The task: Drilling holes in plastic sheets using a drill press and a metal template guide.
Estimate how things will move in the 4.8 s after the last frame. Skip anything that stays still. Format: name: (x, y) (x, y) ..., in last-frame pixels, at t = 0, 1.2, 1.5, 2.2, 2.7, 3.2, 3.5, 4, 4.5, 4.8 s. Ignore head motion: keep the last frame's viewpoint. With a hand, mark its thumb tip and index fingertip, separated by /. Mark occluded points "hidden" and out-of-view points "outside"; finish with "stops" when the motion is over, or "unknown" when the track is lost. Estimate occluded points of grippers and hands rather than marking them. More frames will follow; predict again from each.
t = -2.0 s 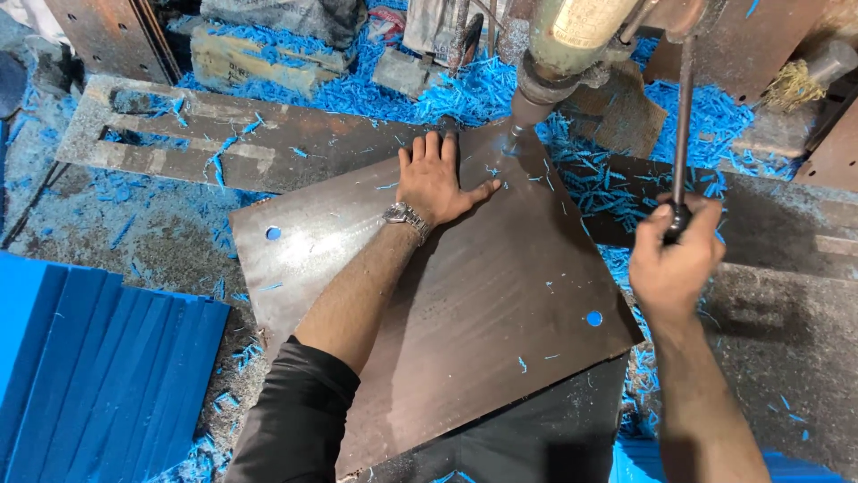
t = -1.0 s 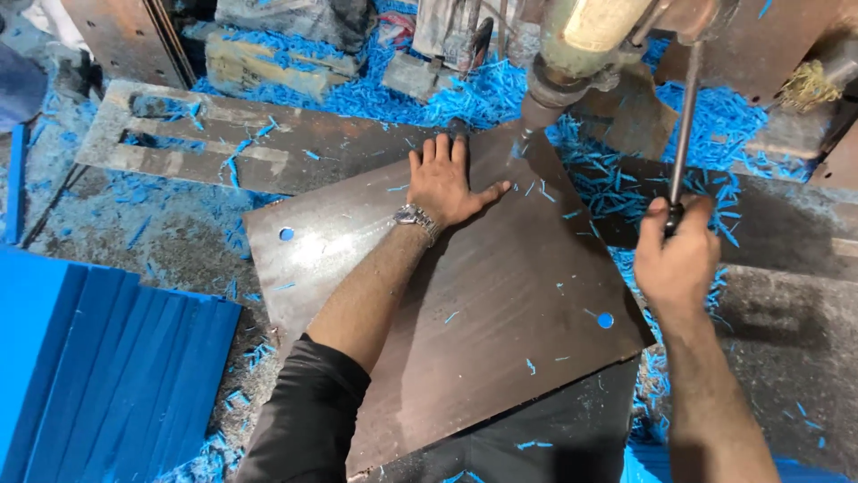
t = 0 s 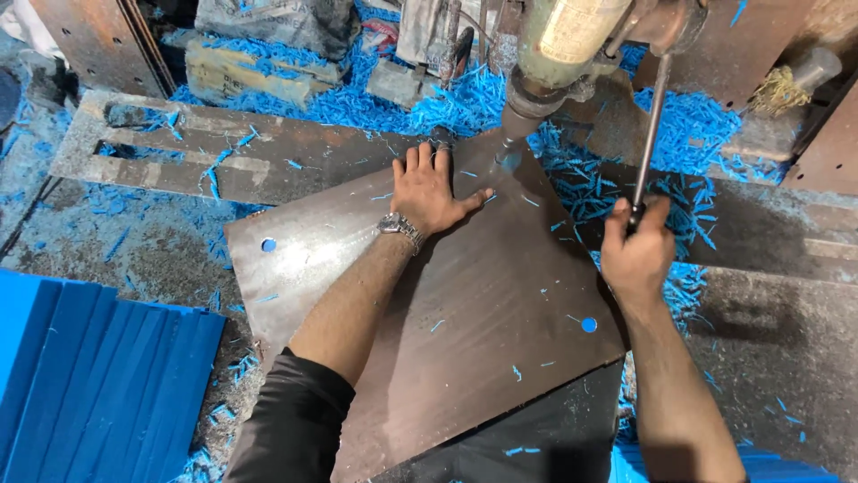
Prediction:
drill press feed lever: (650, 141) (644, 135) (643, 132) (641, 130) (643, 118) (639, 117) (639, 112) (638, 110) (635, 102) (634, 94)
right hand: (618, 205)/(639, 204) (609, 195)/(626, 196) (604, 189)/(625, 190) (600, 187)/(623, 188) (602, 171)/(628, 168) (599, 161)/(628, 158) (601, 152)/(621, 153) (599, 145)/(618, 147) (596, 129)/(628, 126) (594, 120)/(629, 114)

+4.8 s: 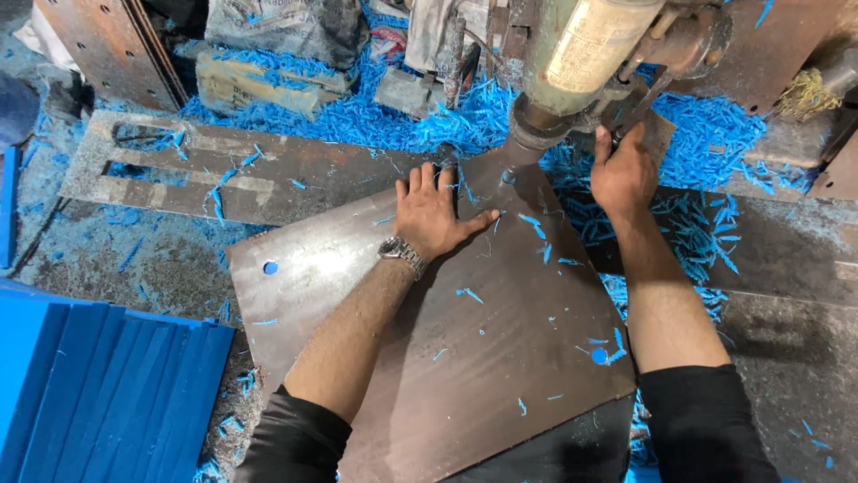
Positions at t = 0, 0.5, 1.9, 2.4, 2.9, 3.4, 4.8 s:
brown metal template with blue plastic sheet: (434, 329) (431, 330) (437, 332) (435, 326) (440, 327) (415, 361) (323, 319)
drill press feed lever: (643, 103) (640, 95) (632, 93) (657, 160) (669, 131) (646, 133) (646, 133)
left hand: (495, 217)/(448, 169) (491, 221)/(446, 170) (494, 219)/(441, 169) (498, 220)/(447, 167) (503, 228)/(458, 178) (496, 277)/(477, 219) (170, 364)/(165, 360)
right hand: (601, 132)/(638, 126) (605, 117)/(646, 103) (614, 79)/(569, 50) (617, 211)/(631, 226) (838, 18)/(788, 14) (474, 361)/(471, 318) (491, 417)/(501, 358)

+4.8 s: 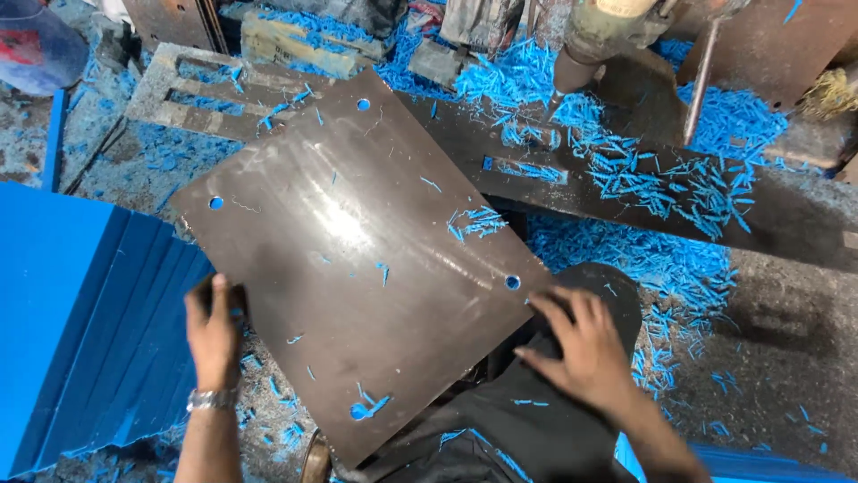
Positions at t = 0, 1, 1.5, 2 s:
brown metal template with blue plastic sheet: (365, 252) (371, 245) (414, 312) (448, 298)
left hand: (222, 281)/(215, 281) (244, 227)/(219, 250) (293, 245)/(290, 241) (346, 211)/(340, 210)
right hand: (518, 353)/(531, 301) (523, 250)/(539, 252) (575, 416)/(592, 396) (592, 421)/(590, 407)

